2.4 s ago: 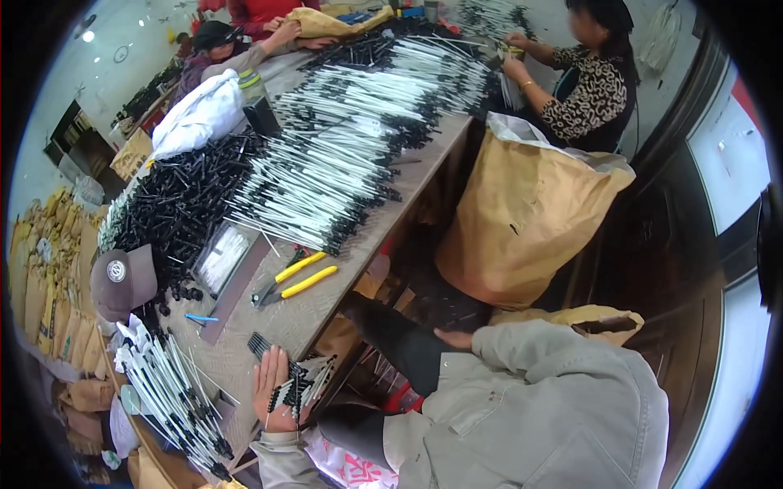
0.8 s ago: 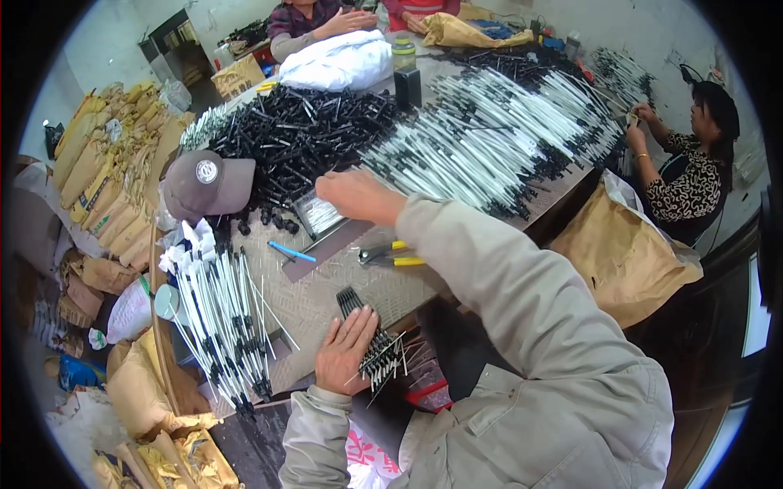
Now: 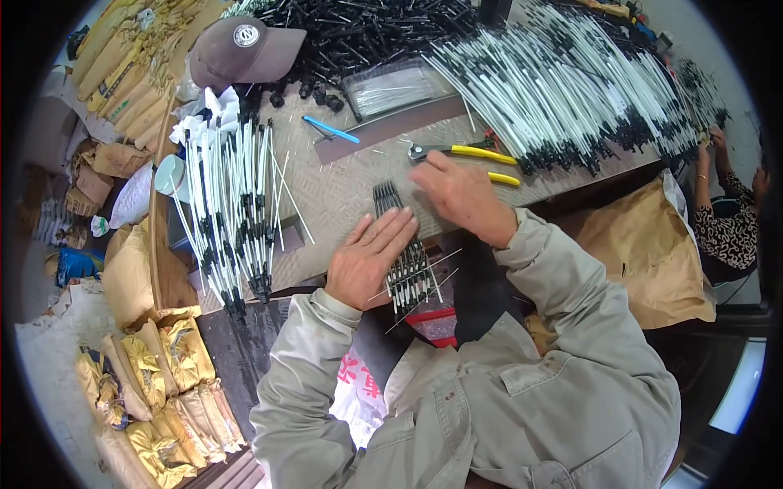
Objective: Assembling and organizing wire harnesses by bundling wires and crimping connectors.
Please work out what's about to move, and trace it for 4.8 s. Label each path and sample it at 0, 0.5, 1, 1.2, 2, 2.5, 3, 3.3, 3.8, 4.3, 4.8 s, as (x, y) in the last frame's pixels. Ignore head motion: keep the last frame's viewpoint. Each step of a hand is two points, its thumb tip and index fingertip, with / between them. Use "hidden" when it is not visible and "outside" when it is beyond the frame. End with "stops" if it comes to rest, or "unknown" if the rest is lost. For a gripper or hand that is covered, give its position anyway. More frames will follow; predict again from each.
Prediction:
thin metal wire: hidden (402, 179) (401, 180) (401, 181) (391, 180) (387, 181) (388, 181) (397, 180) (375, 188) (362, 197) (365, 204)
left hand: (390, 284)/(415, 220) (404, 284)/(415, 218) (405, 280)/(415, 220) (406, 278)/(416, 220) unknown
right hand: (429, 185)/(420, 180) (432, 180)/(420, 178) (433, 180)/(420, 176) (431, 179)/(420, 177) (420, 177)/(410, 176) (409, 181)/(404, 175) (410, 182)/(403, 177) (427, 177)/(419, 171) (412, 179)/(400, 173) (416, 305)/(406, 280) (420, 267)/(416, 258)

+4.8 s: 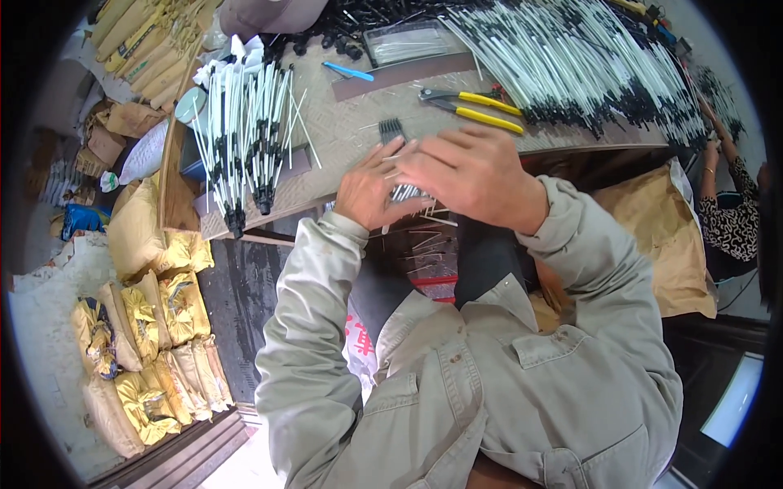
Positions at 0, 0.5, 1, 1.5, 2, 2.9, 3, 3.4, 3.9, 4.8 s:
bundle of white rods with black ends: (409, 191) (420, 184) (425, 190) (493, 249) (504, 243) (515, 256) (518, 258) (506, 260) (497, 262) (496, 259)
round black plastic hub: hidden hidden hidden hidden (313, 46) (371, 241) (396, 241) (453, 224) (452, 213) (460, 206)
left hand: (424, 207)/(417, 165) (420, 207)/(420, 161) (424, 207)/(431, 161) (499, 271)/(497, 260) (322, 49)/(311, 42) (352, 233)/(369, 218) (376, 235)/(391, 224) (437, 215)/(446, 209) (439, 203)/(441, 192) (456, 210)/(459, 197)
right hand: (420, 178)/(416, 164) (416, 224)/(416, 147) (403, 213)/(394, 169) (490, 226)/(476, 215) (493, 236)/(477, 225) (507, 253)/(490, 246) (510, 254)/(493, 246) (489, 263)/(477, 250) (482, 264)/(466, 247) (481, 261)/(465, 239)

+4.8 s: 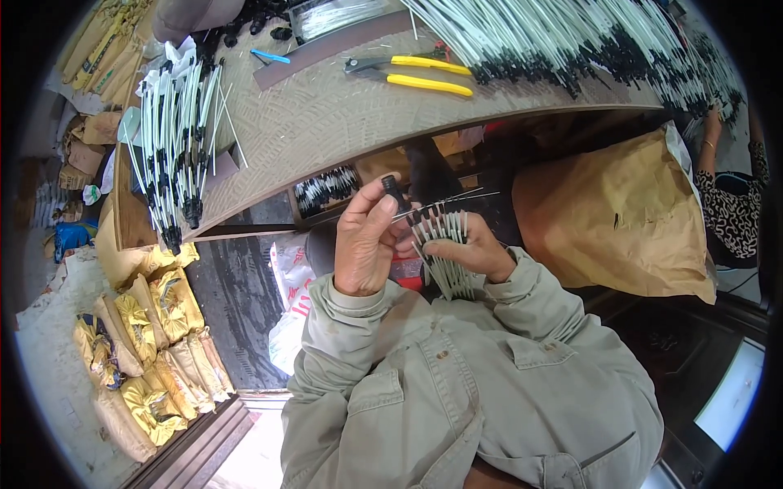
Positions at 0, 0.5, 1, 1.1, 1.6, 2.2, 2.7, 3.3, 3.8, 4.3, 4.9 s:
bundle of white rods with black ends: (445, 248) (450, 247) (449, 247) (448, 247) (448, 247) (440, 244) (441, 251) (450, 262) (441, 258) (436, 255) (433, 259)
round black plastic hub: (393, 192) (397, 194) (403, 194) (404, 195) (402, 204) (396, 212) (391, 225) (397, 235) (398, 237) (388, 239) (392, 251)
left hand: (384, 198)/(395, 179) (394, 210)/(388, 172) (409, 221)/(389, 181) (409, 224)/(393, 184) (411, 230)/(387, 191) (399, 228)/(386, 197) (392, 242)/(380, 213) (398, 251)/(387, 218) (402, 254)/(390, 219) (388, 255)/(381, 222) (385, 269)/(391, 229)
right hand: (426, 251)/(408, 226) (431, 249)/(417, 226) (430, 247)/(416, 218) (430, 248)/(417, 219) (427, 252)/(417, 226) (423, 256)/(415, 227) (418, 265)/(414, 222) (467, 244)/(458, 210) (422, 269)/(423, 222) (422, 261)/(422, 236) (419, 269)/(407, 245)

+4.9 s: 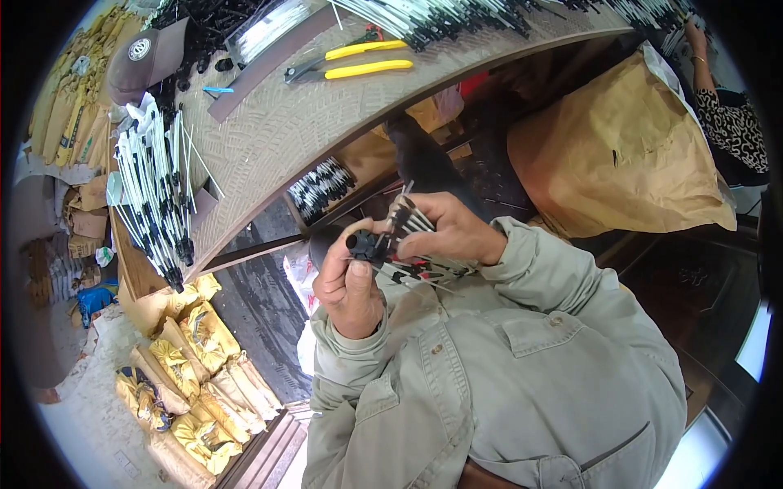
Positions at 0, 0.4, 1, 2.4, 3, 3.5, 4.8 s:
bundle of white rods with black ends: (407, 242) (419, 244) (418, 250) (427, 236) (394, 227) stops
round black plastic hub: (362, 244) (372, 251) (373, 268) (388, 233) (340, 228) (340, 226) (329, 240)
left hand: (357, 263)/(359, 223) (377, 272)/(369, 232) (368, 284)/(369, 250) (398, 262)/(379, 211) (355, 236)/(340, 209) (351, 234)/(340, 209) (339, 244)/(325, 216)
right hand: (395, 255)/(381, 234) (400, 263)/(396, 233) (404, 274)/(402, 261) (404, 259)/(424, 237) (391, 265)/(389, 221) (387, 228)/(392, 212) (390, 249)/(382, 221)

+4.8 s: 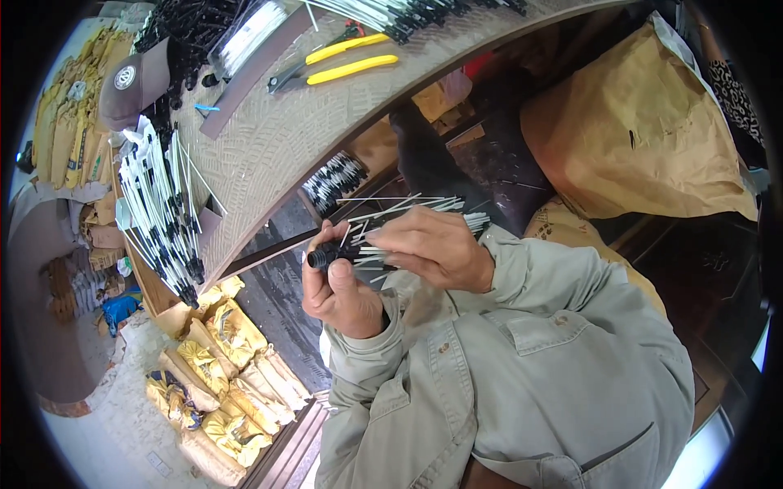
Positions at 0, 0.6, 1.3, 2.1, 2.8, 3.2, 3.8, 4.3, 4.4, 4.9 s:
bundle of white rods with black ends: (389, 235) (383, 242) (391, 242) (403, 235) (418, 260) (418, 259) (387, 281) (325, 326) (323, 329) (306, 330)
yellow-handled pliers: (328, 65) (328, 65) (328, 65) (328, 65) (328, 65) (328, 65) (328, 65) (321, 73) (319, 73) (330, 258)
round black plastic hub: (327, 256) (333, 256) (342, 270) (365, 278) (382, 312) (382, 307) (335, 329) (321, 327) (321, 331) (305, 332)
left hand: (336, 261)/(322, 229) (342, 266)/(330, 230) (355, 273)/(345, 235) (388, 247)/(366, 244) (419, 279)/(389, 283) (415, 277)/(389, 281) (371, 297)/(341, 304) (332, 310)/(314, 314) (332, 313)/(313, 318) (319, 319)/(296, 320)
right hand: (389, 260)/(377, 234) (394, 240)/(368, 228) (397, 251)/(390, 243) (419, 260)/(407, 253) (475, 108)/(465, 112) (378, 171)/(374, 182) (404, 209)/(384, 196) (339, 76)/(341, 62) (340, 79)/(344, 67) (321, 243)/(296, 257)

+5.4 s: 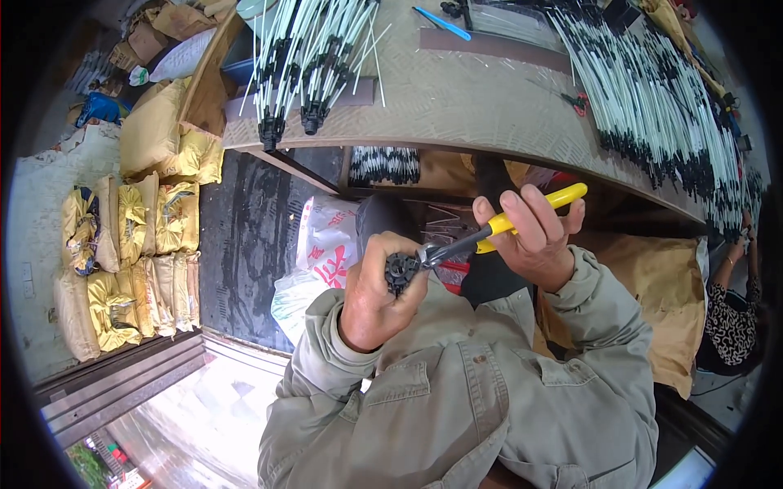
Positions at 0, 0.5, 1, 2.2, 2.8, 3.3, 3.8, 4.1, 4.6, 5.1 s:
bundle of white rods with black ends: (403, 270) (423, 295) (419, 299) (437, 289) (422, 282) (427, 283) (411, 297) (402, 296) (398, 293) (412, 309)
yellow-handled pliers: (492, 231) (511, 300) (494, 301) (503, 280) (486, 271) (447, 233) (447, 248) (494, 264) (496, 269) (493, 311)
round black plastic hub: (400, 271) (422, 302) (414, 305) (431, 293) (418, 286) (428, 292) (402, 306) (389, 305) (391, 300) (405, 323)
left hand: (420, 266)/(409, 251) (432, 303)/(444, 270) (454, 345)/(457, 288) (472, 328)/(464, 268) (468, 310)/(450, 257) (413, 367)/(374, 219) (445, 299)/(437, 268) (436, 292)/(423, 281) (433, 293)/(423, 280) (435, 334)/(429, 291)
right hand: (484, 203)/(483, 206) (535, 328)/(528, 307) (520, 347)/(495, 299) (529, 293)/(510, 265) (509, 278)/(514, 263) (434, 272)/(431, 254) (431, 282)/(430, 267) (488, 253)/(488, 234) (476, 254)/(490, 237) (514, 319)/(513, 306)

